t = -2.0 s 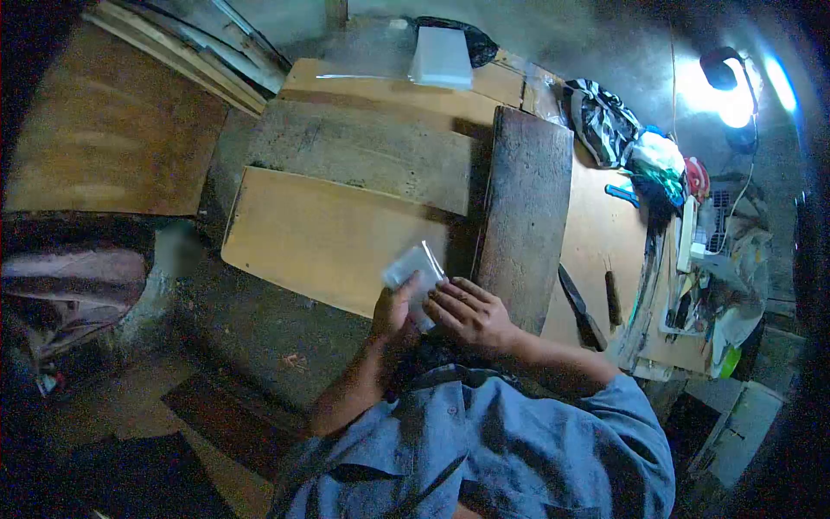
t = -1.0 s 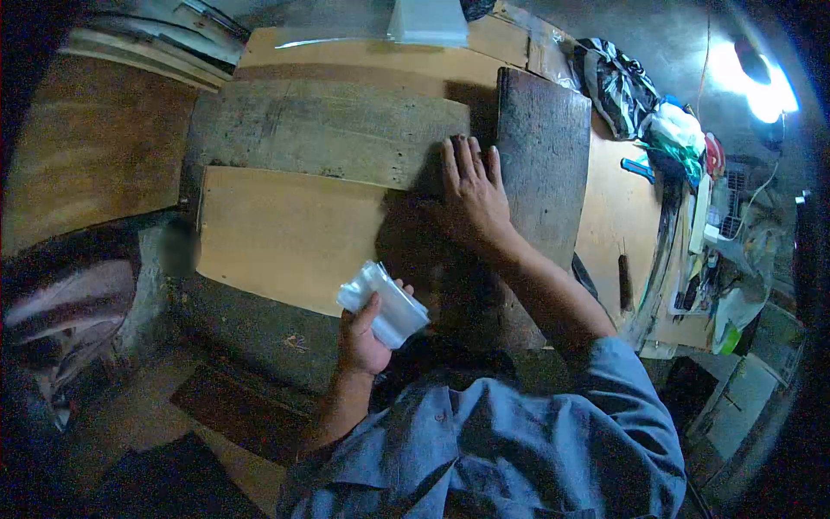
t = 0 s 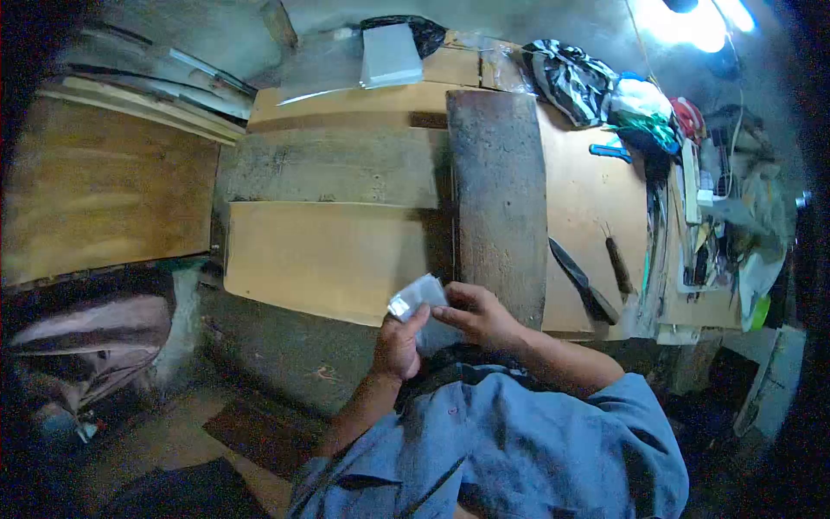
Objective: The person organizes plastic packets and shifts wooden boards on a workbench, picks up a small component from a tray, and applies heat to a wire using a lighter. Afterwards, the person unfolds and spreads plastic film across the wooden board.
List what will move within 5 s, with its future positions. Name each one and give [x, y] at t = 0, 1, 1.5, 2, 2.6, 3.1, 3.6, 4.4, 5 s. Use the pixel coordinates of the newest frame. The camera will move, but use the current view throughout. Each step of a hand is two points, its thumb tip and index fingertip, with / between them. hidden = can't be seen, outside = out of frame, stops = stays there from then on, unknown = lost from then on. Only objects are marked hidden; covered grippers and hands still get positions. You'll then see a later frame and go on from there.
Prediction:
stack of clear plastic packets: [423, 311] [539, 318] [546, 322] [635, 227] [632, 193] stops
dark thick wooden board: [501, 202] [501, 202] [501, 202] [501, 202] [501, 202] [501, 202] [497, 217] [469, 228] [445, 240]
long gray wooden plank: [344, 166] [344, 166] [344, 166] [344, 166] [344, 166] [344, 166] [344, 166] [362, 157] [358, 161]
wooden-handled knife: [582, 282] [582, 282] [582, 282] [582, 282] [582, 282] [584, 283] [597, 277] [613, 282] [613, 282]
left hand: [423, 305]/[427, 290] [531, 320]/[529, 303] [548, 325]/[539, 300] [493, 329]/[474, 303] [458, 344]/[444, 329] [457, 322]/[440, 305] [466, 299]/[440, 277] [430, 303]/[420, 293] [401, 316]/[391, 316]
right hand: [437, 309]/[439, 307] [548, 328]/[543, 317] [549, 326]/[545, 312] [638, 222]/[639, 218] [634, 188]/[640, 189] [599, 294]/[610, 275] [605, 299]/[606, 285] [526, 222]/[526, 195] [512, 215]/[509, 181]

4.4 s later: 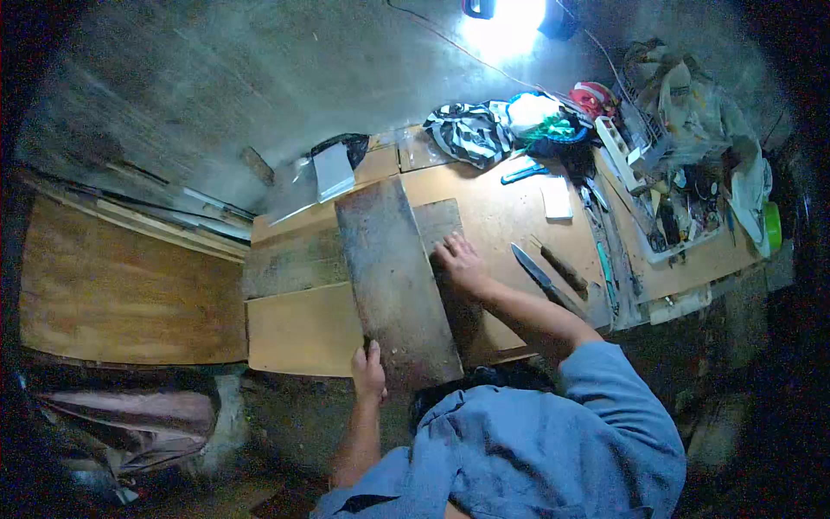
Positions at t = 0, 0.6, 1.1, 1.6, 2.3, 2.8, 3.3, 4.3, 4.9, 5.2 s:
dark thick wooden board: [396, 280] [378, 293] [363, 300] [369, 303] [435, 264] [435, 252] [397, 275] [422, 235] stops
long gray wooden plank: [331, 253] [320, 254] [309, 255] [319, 243] [369, 224] [357, 230] [357, 230] [357, 230] [357, 230] [277, 239]
left hand: [375, 341]/[373, 337] [358, 355]/[356, 359] [350, 366]/[344, 366] [351, 371]/[351, 377] [404, 320]/[404, 326] [419, 319]/[426, 327] [305, 296]/[296, 289] [337, 333]/[330, 324] [319, 300]/[305, 298] [293, 267]/[274, 273]
right hand: [451, 264]/[441, 242] [440, 262]/[423, 236] [426, 244]/[403, 223] [429, 252]/[400, 221] [493, 241]/[480, 214] [478, 267]/[480, 262] [423, 295]/[417, 301] [418, 257]/[417, 268] [499, 232]/[517, 216] [496, 227]/[515, 214]

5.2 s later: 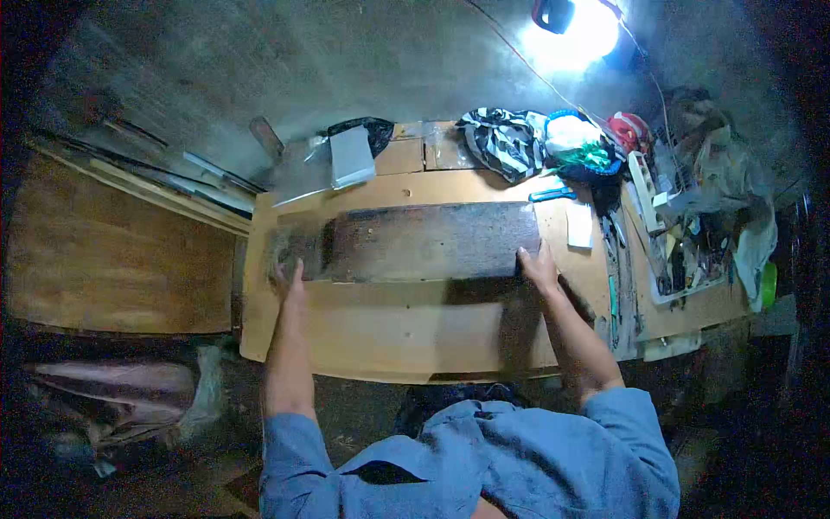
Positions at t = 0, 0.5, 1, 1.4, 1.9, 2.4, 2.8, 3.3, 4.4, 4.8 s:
dark thick wooden board: [434, 243] [439, 247] [455, 299] [452, 295] [453, 295] [471, 294] stops
long gray wooden plank: [301, 248] [288, 245] [303, 292] [308, 294] [314, 291] stops
left hand: [300, 259]/[277, 260] [300, 262]/[261, 260] [313, 301]/[272, 292] [317, 305]/[277, 297] [336, 309]/[299, 291] [443, 344]/[439, 302] [439, 337]/[438, 298] [443, 332]/[437, 297] stops
right hand: [520, 248]/[539, 236] [520, 255]/[538, 247] [541, 318]/[563, 303] [537, 316]/[561, 299] [538, 330]/[563, 311] [555, 352]/[571, 338] [646, 349]/[651, 344] [681, 322]/[683, 320] [676, 304]/[680, 301] [668, 292]/[670, 290]

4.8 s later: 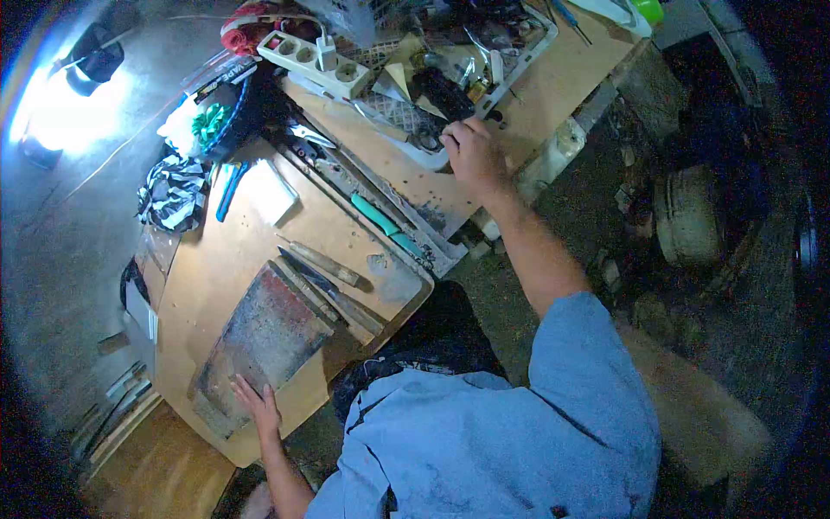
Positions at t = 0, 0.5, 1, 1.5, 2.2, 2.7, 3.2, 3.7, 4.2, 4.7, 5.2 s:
orange lighter: [476, 92] [476, 92] [476, 92] [476, 92] [476, 92] [476, 94] [456, 86] stops
right hand: [445, 139]/[447, 133] [502, 125]/[505, 115] [511, 130]/[517, 123] [490, 134]/[491, 124] [440, 131]/[443, 122] [471, 120]/[472, 109] [471, 120]/[471, 98] [484, 95]/[491, 75] [481, 89]/[495, 70] [486, 87]/[494, 75] [491, 77]/[501, 69]

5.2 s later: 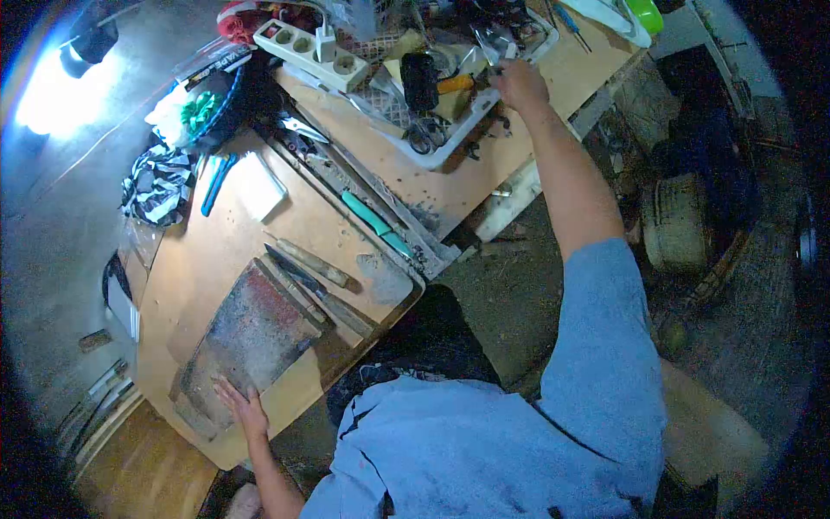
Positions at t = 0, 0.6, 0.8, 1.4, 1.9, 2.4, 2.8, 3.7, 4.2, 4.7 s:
small thin curved metal piece: hidden hidden hidden [414, 265] [335, 397] [338, 393] [335, 392] [354, 353] [351, 353] [350, 360]
left hand: [250, 387]/[221, 376] [250, 388]/[220, 378] [250, 387]/[219, 377] [250, 386]/[220, 378] [331, 407]/[324, 391] [328, 399]/[339, 404] [324, 398]/[338, 404] [342, 360]/[348, 368] [340, 361]/[345, 368] [341, 371]/[346, 379]
right hand: [491, 78]/[501, 71] [504, 91]/[508, 90] [498, 131]/[493, 129] [425, 267]/[417, 249] [353, 395]/[343, 385] [353, 389]/[347, 383] [361, 377]/[355, 368] [514, 129]/[519, 117] [496, 120]/[503, 106] [495, 115]/[503, 103]

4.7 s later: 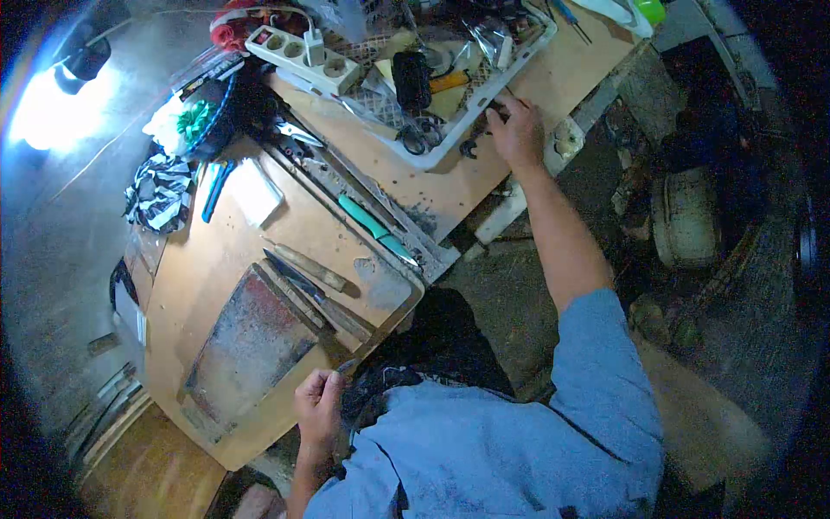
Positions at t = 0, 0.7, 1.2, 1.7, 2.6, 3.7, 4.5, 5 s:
small thin curved metal piece: [346, 365] [349, 372] [332, 380] [296, 407] [277, 423] [285, 418] [287, 408] [289, 410]
left hand: [336, 376]/[342, 384] [339, 382]/[347, 389] [322, 390]/[330, 398] [290, 417]/[300, 420] [274, 433]/[287, 435] [280, 427]/[291, 428] stops
right hand: [492, 112]/[500, 99] [507, 111]/[512, 108] [483, 126]/[486, 126] [346, 283]/[345, 267] [315, 301]/[310, 275] [282, 304]/[281, 287] [456, 90]/[452, 68] [468, 96]/[470, 72]

